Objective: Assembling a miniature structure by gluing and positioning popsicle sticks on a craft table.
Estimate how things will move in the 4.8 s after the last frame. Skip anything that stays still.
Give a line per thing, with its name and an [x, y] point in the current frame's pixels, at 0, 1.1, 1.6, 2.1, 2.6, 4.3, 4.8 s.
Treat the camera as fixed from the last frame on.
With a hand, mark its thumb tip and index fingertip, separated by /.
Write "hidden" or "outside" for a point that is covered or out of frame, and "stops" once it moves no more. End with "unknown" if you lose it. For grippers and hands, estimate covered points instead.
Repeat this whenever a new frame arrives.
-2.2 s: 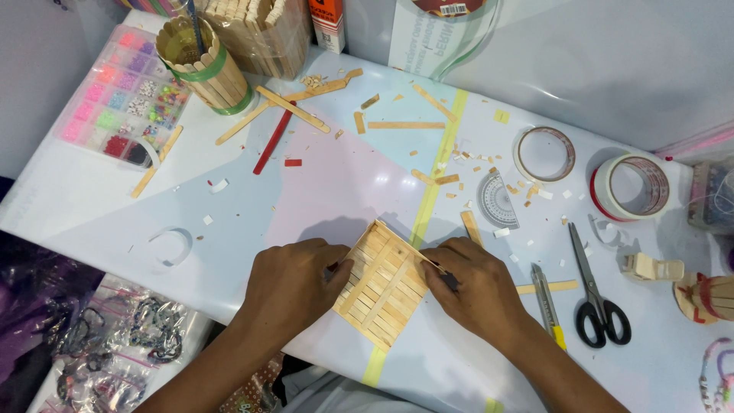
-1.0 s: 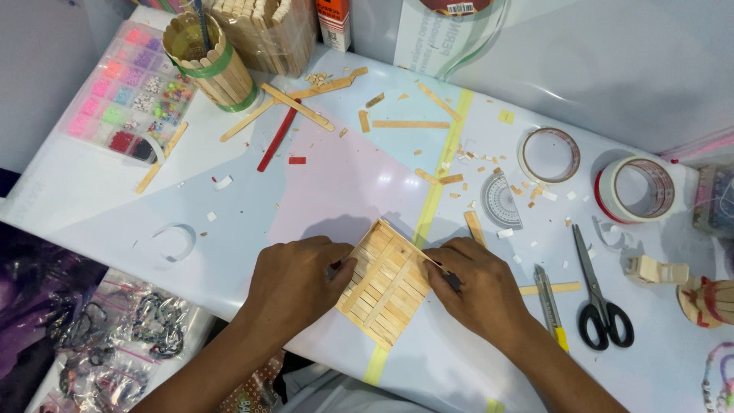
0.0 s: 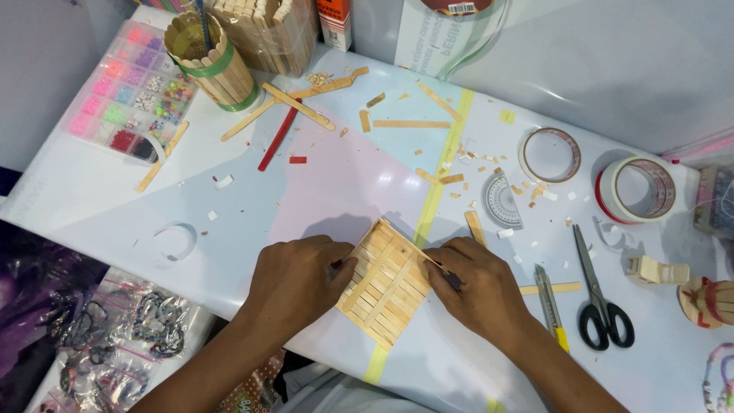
left hand: [344, 259]/[329, 279] [353, 269]/[344, 269] [356, 271]/[345, 268] [356, 271]/[341, 272] [356, 272]/[348, 261] [354, 269]/[347, 241] [352, 270]/[350, 251]
right hand: [430, 263]/[425, 254] [427, 265]/[424, 255] [427, 266]/[424, 256] [429, 266]/[423, 254] [427, 266]/[425, 255] [338, 385]/[349, 347] unknown

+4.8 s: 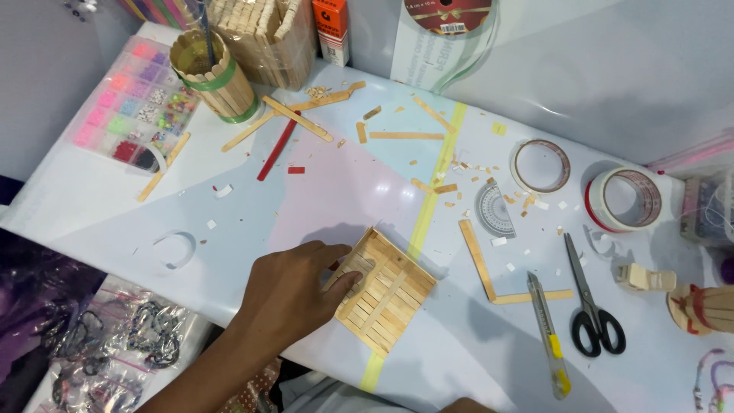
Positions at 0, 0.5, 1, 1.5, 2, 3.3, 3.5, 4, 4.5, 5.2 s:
narrow stick wall panel with end braces: [352, 252] [354, 252] [353, 252] [355, 254] [356, 252] [366, 223] [399, 222] [299, 180] [299, 183] [305, 173]
narrow stick wall panel: [405, 256] [405, 256] [399, 260] [402, 250] [411, 252] [440, 225] [453, 235] [425, 220] [338, 189] [338, 189]
trimmed popsicle stick: [407, 135] [407, 135] [407, 135] [407, 135] [407, 135] [407, 135] [407, 135] [407, 135] [399, 135] [444, 125]
left hand: [349, 279]/[347, 260] [348, 280]/[349, 258] [343, 275]/[342, 276] [346, 275]/[353, 261] [345, 270]/[347, 255] [351, 250]/[352, 239] [389, 253]/[388, 241] [278, 207]/[278, 181] [295, 220]/[287, 204] [324, 210]/[325, 193]

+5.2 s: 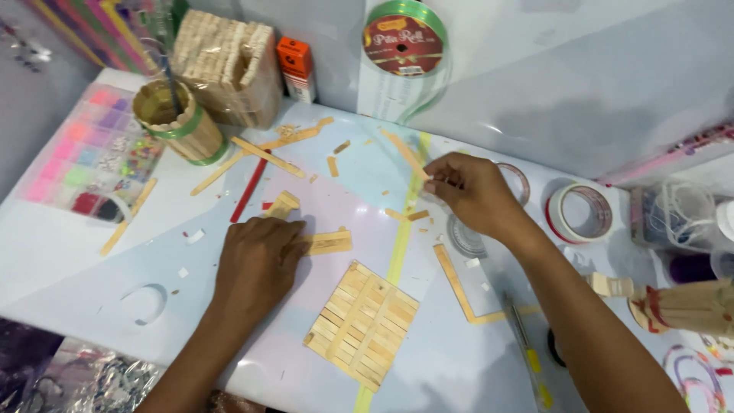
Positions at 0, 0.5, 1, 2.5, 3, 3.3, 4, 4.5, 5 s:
square popsicle-stick base panel: [361, 325] [361, 325] [356, 289] [295, 313] stops
narrow stick wall panel with end braces: [279, 209] [278, 208] [258, 226] stops
trimmed popsicle stick: [411, 158] [449, 269] [444, 274] [403, 237] [395, 243] [405, 232] [401, 236] stops
trimmed popsicle stick: [454, 282] [454, 282] hidden [397, 241] [389, 252] [384, 247] [389, 251] stops
notched popsicle stick: [128, 217] [128, 217] [128, 217] [128, 217] [128, 217] [128, 217] [128, 217] [101, 248] [147, 221]
left hand: [300, 247]/[301, 229] [311, 253]/[312, 231] [409, 350]/[416, 311] [403, 232]/[392, 243] [391, 231]/[386, 249] [385, 230]/[372, 229] [248, 171]/[266, 168] [146, 216]/[163, 201] [224, 186]/[251, 164]
right hand: [431, 194]/[429, 186] [455, 295]/[466, 298] [454, 290]/[463, 296] [404, 256]/[406, 250] [399, 256]/[394, 247] [406, 247]/[401, 249] stops

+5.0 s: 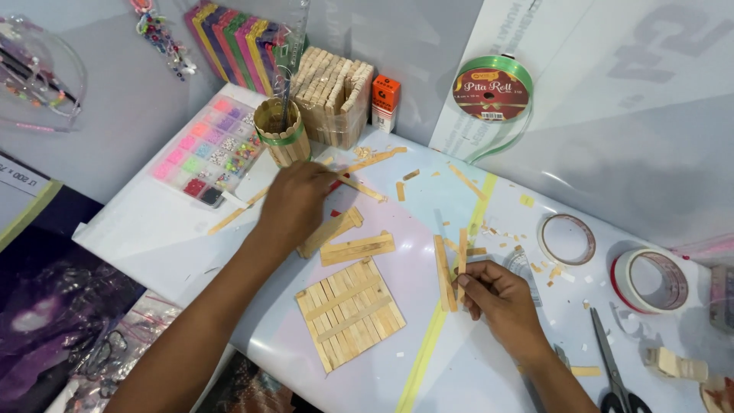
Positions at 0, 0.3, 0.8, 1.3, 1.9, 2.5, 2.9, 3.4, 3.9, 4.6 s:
trimmed popsicle stick: [462, 265] [461, 265] [462, 266] [463, 265] [495, 256] [483, 256] [480, 255] [478, 255] [476, 259] [470, 256]
plain popsicle stick: hidden hidden hidden hidden [472, 243] [474, 251] [471, 250] [471, 253] [474, 255] [422, 201]
left hand: [311, 191]/[336, 177] [349, 183]/[356, 184] [353, 183]/[351, 188] [364, 182]/[358, 185] [481, 230]/[476, 217] [476, 241]/[476, 222] [471, 237]/[471, 220] [474, 242]/[472, 222] [478, 249]/[479, 233] [423, 209]/[420, 193]
right hand: [462, 279]/[457, 280] [463, 279]/[458, 281] [464, 278]/[460, 282] [464, 278]/[460, 281] [494, 272]/[487, 272] [487, 273]/[480, 264] [487, 272]/[478, 264] [483, 274]/[474, 266] [479, 274]/[472, 266] [475, 270]/[468, 268]

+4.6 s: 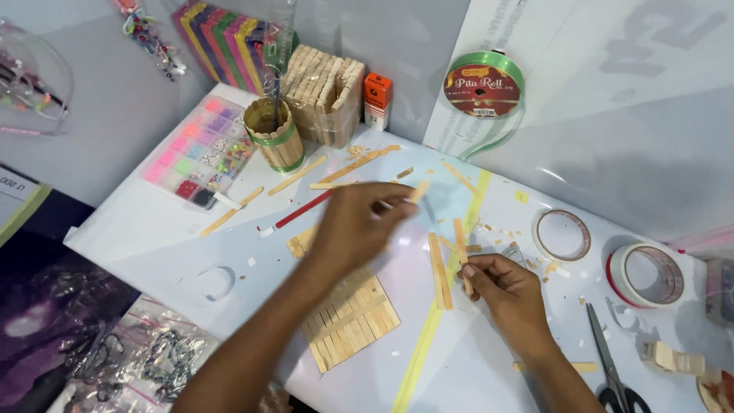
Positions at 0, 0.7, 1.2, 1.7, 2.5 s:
trimmed popsicle stick: [462, 255] [460, 255] [467, 252] [479, 256] [470, 261]
plain popsicle stick: [413, 201] [258, 218] stops
plain popsicle stick: [338, 185] [357, 187] [403, 187] [484, 243] [478, 248]
left hand: [413, 208]/[411, 193] [341, 186]/[345, 185] [403, 189]/[399, 177] [473, 253]/[477, 239] [468, 237]/[479, 229]
right hand: [467, 269]/[461, 267] [465, 269]/[459, 269] [472, 268]/[466, 263] [481, 264]/[477, 258] [471, 272]/[466, 273]

